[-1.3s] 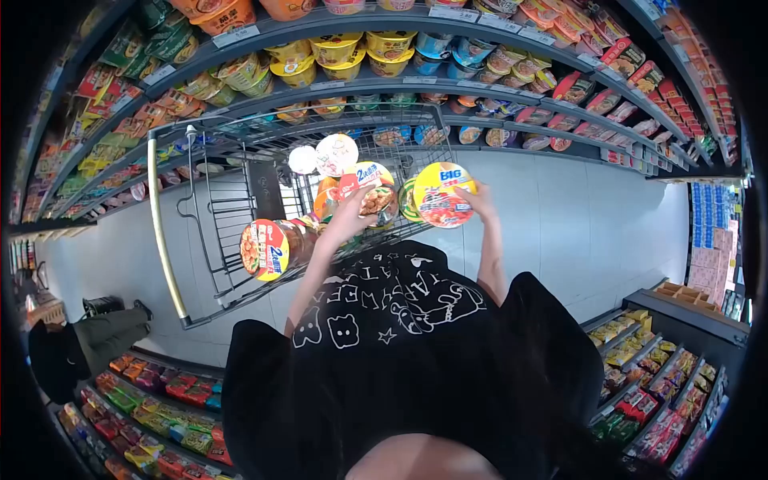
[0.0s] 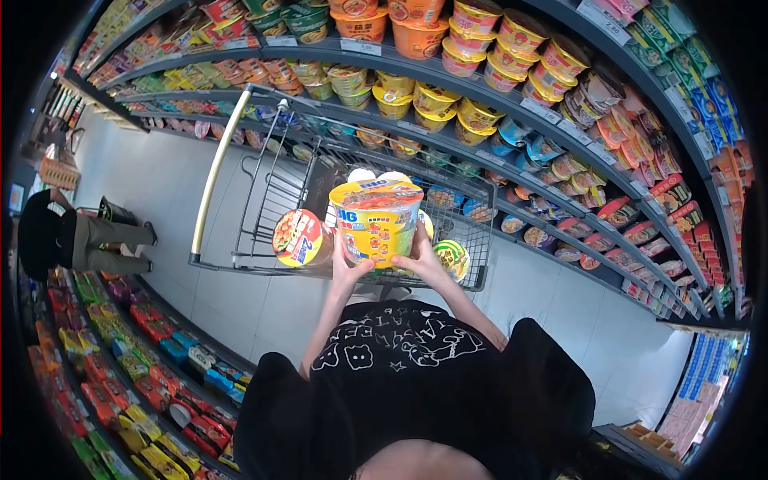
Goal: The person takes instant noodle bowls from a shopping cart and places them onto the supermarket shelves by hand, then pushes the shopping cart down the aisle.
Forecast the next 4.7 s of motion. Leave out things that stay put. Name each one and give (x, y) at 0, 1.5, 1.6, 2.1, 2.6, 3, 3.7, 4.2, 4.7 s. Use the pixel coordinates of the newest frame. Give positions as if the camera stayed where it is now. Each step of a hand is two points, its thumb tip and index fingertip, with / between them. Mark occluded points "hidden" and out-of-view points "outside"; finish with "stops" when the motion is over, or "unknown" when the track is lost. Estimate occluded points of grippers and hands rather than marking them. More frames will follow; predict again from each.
yellow BIG noodle bowl: (377, 221) (357, 221) (333, 220) (184, 223) (169, 215) (183, 191) (190, 203) (205, 228) (386, 323)
red and yellow double-portion noodle bowl: (299, 238) (299, 238) (299, 238) (299, 238) (299, 238) (299, 238) (299, 238) (281, 241) (264, 243)
left hand: (375, 261)/(352, 223) (331, 258)/(310, 214) (326, 267)/(291, 218) (172, 271)/(161, 223) (127, 252)/(138, 220) (134, 213)/(159, 187) (170, 231)/(184, 189) (180, 243)/(180, 197) (254, 241)/(259, 225)
right hand: (391, 259)/(409, 213) (364, 253)/(387, 201) (336, 258)/(365, 199) (186, 262)/(207, 215) (199, 231)/(209, 210) (200, 224)/(209, 209) (187, 224)/(202, 212) (203, 257)/(220, 239) (391, 354)/(404, 338)

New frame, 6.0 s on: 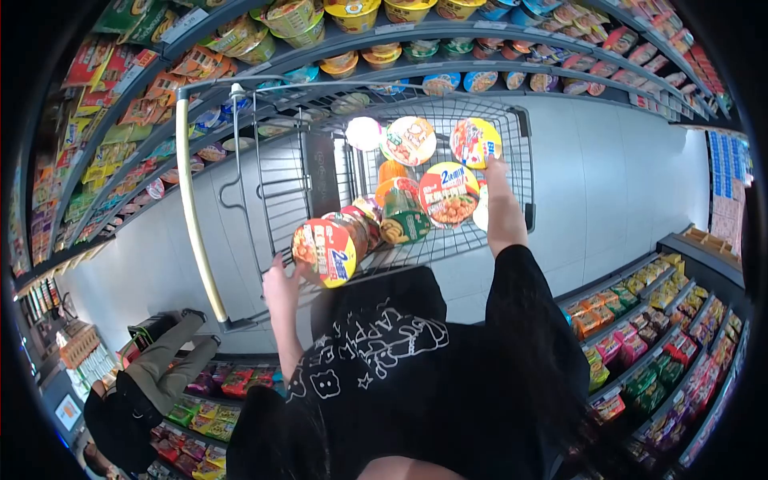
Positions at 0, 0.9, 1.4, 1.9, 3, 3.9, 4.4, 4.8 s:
wire shopping cart: (360, 192) (360, 192) (360, 192) (360, 192) (360, 192) (355, 194) (332, 215) (336, 267)
yellow BIG noodle bowl: (475, 144) (447, 175) stops
red and yellow double-portion noodle bowl: (449, 193) (449, 193) (449, 193) (443, 194) (463, 149) (451, 167) stops
dark noodle bowl with white and orange lid: (410, 140) (377, 131) (353, 140) (336, 152) stops
light green swirl-lid noodle bowl: (390, 145) (390, 145) (390, 145) (414, 138) (508, 219) (497, 232) stops
left hand: (295, 268)/(279, 256) (363, 133)/(356, 127) (348, 138)/(340, 139) (435, 191)/(441, 176) (459, 152)/(449, 144) (249, 241)/(253, 233) (236, 272)/(245, 268) (246, 322)/(237, 312)
right hand: (489, 153)/(493, 153) (432, 135)/(430, 126) (427, 137)/(428, 133) (431, 134)/(422, 121) (527, 229)/(532, 221) (374, 277)/(366, 271) (352, 294)/(350, 290) (378, 350)/(376, 341)

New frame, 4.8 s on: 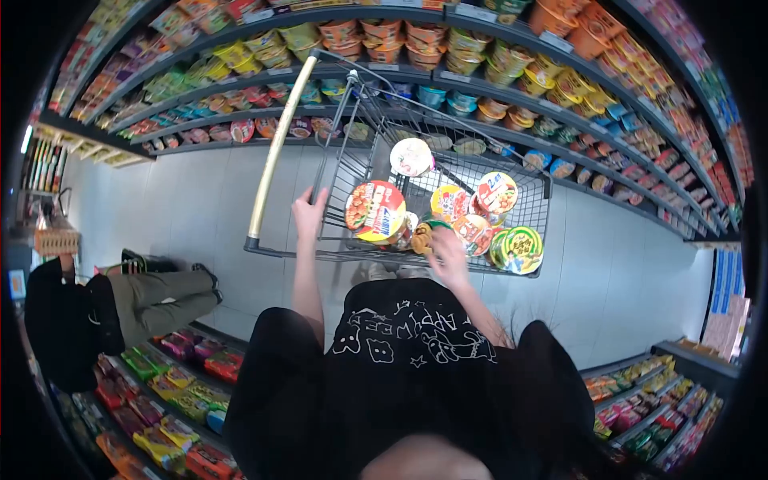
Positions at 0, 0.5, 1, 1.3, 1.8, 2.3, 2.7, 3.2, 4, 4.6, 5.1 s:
wire shopping cart: (414, 186) (424, 196) (434, 200) (459, 211) (451, 213) (436, 193) (413, 193) (323, 196) (323, 196) (323, 196) (334, 180)
red and yellow double-portion noodle bowl: (376, 211) (376, 211) (376, 211) (376, 211) (348, 235) (338, 231) (322, 240) (274, 221) stops
light green swirl-lid noodle bowl: (522, 250) (522, 250) (522, 250) (522, 250) (504, 248) (485, 230) (478, 225) (456, 221) (324, 56) (339, 55) (339, 55)
light green swirl-lid noodle bowl: (502, 248) hidden hidden hidden hidden hidden hidden hidden (429, 205) (447, 181) (474, 84)
left hand: (324, 189)/(314, 186) (316, 196)/(312, 197) (319, 201)/(315, 203) (359, 221)/(328, 212) (408, 253)/(389, 235) (401, 241)/(385, 228) (380, 237)/(350, 235) (460, 224)/(458, 205) (317, 53)/(316, 51) (326, 91)/(325, 90) (365, 195)/(365, 191)
right hand: (429, 254)/(433, 240) (527, 256)/(539, 248) (522, 264)/(535, 246) (550, 241)/(559, 226) (518, 259)/(531, 230) (498, 238)/(509, 219) (488, 230)/(497, 213) (462, 226)/(473, 211) (435, 209)/(446, 196) (458, 191)/(460, 189) (496, 78)/(497, 77)

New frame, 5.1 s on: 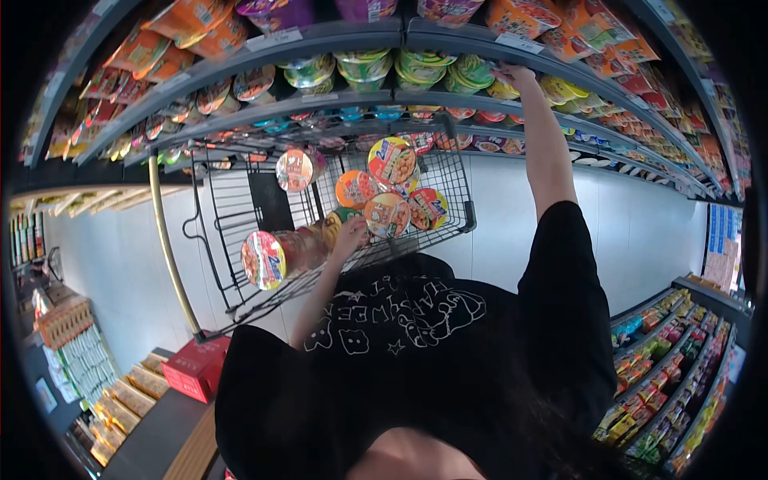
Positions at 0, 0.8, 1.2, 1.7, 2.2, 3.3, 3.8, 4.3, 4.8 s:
wire shopping cart: (330, 210) (321, 210) (297, 206) (297, 206) (297, 206) (288, 211) (268, 225) (254, 218) (255, 219)
red and yellow double-portion noodle bowl: (264, 260) (264, 260) (264, 260) (264, 260) (264, 260) (260, 265) (218, 268) (197, 267) (197, 267)
dark noodle bowl with white and orange lid: (295, 170) (295, 170) (295, 170) (295, 170) (295, 170) (295, 170) (295, 170) (265, 183) (260, 192)
dark noodle bowl with white and orange lid: (388, 216) (391, 215) (403, 202) (284, 124) (251, 85) stops
left hand: (364, 226)/(365, 220) (366, 250)/(367, 246) (360, 252)/(343, 224) (213, 289)/(207, 267) (182, 305)/(184, 287) (212, 282)/(202, 265) (184, 277)/(182, 267) (177, 270)/(175, 264) (165, 264)/(154, 255)
right hand: (500, 61)/(502, 59) (389, 214)/(405, 204) (411, 213)/(415, 200) (267, 143)/(278, 139) (239, 84)/(247, 82) (277, 243)/(284, 233) (229, 271)/(242, 244) (274, 192)/(286, 181) (270, 193)/(276, 191)

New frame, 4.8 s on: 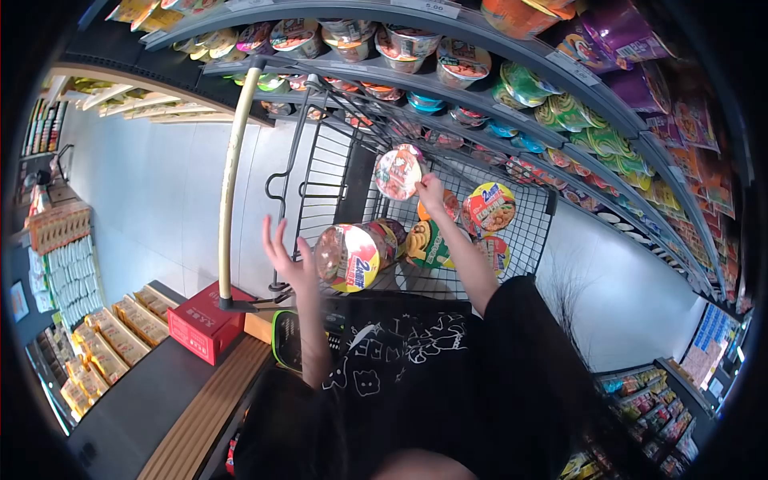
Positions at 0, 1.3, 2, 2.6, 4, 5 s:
dark noodle bowl with white and orange lid: (400, 173) (405, 48) stops
dark green noodle bowl: (428, 244) (428, 244) (428, 244) (427, 240) (440, 195) (440, 195)
left hand: (297, 240)/(284, 223) (387, 30)/(390, 38) (385, 66)/(380, 70) (361, 228)/(363, 225) (349, 237)/(349, 216) (343, 243)/(331, 223)
right hand: (416, 180)/(423, 180) (484, 57)/(492, 55) (491, 110)/(488, 106) (437, 257)/(439, 243) (415, 272)/(417, 269) (421, 263)/(422, 260)

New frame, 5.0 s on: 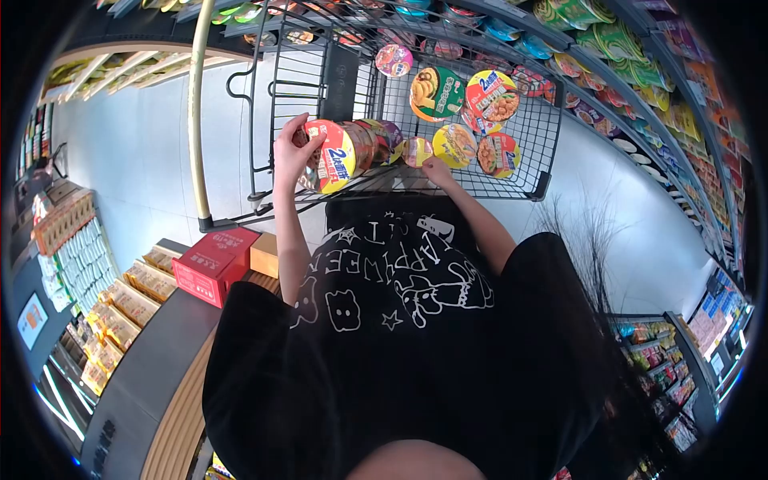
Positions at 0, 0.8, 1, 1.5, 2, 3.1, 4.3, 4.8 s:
wire shopping cart: (390, 114) (375, 95) stops
red and yellow double-portion noodle bowl: (324, 156) (347, 151) (348, 148) (353, 140) (339, 147) (334, 154) (316, 162) (316, 162)
yellow-lid golden soup noodle bowl: (455, 145) (455, 145) (455, 145) (455, 145) (455, 145) (454, 146) (387, 101) (173, 147)
left hand: (322, 136)/(307, 117) (317, 141)/(331, 149) (315, 139)/(331, 147) (315, 139)/(328, 137) (306, 143)/(316, 144) (302, 148)/(294, 139) (350, 149)/(339, 96) (177, 173)/(201, 131)
right hand: (421, 167)/(422, 165) (359, 152)/(368, 124) (359, 150)/(363, 127) (369, 145)/(374, 130) (389, 135)/(390, 129) (458, 137)/(465, 128) (437, 140)/(442, 128) (266, 143)/(273, 141)

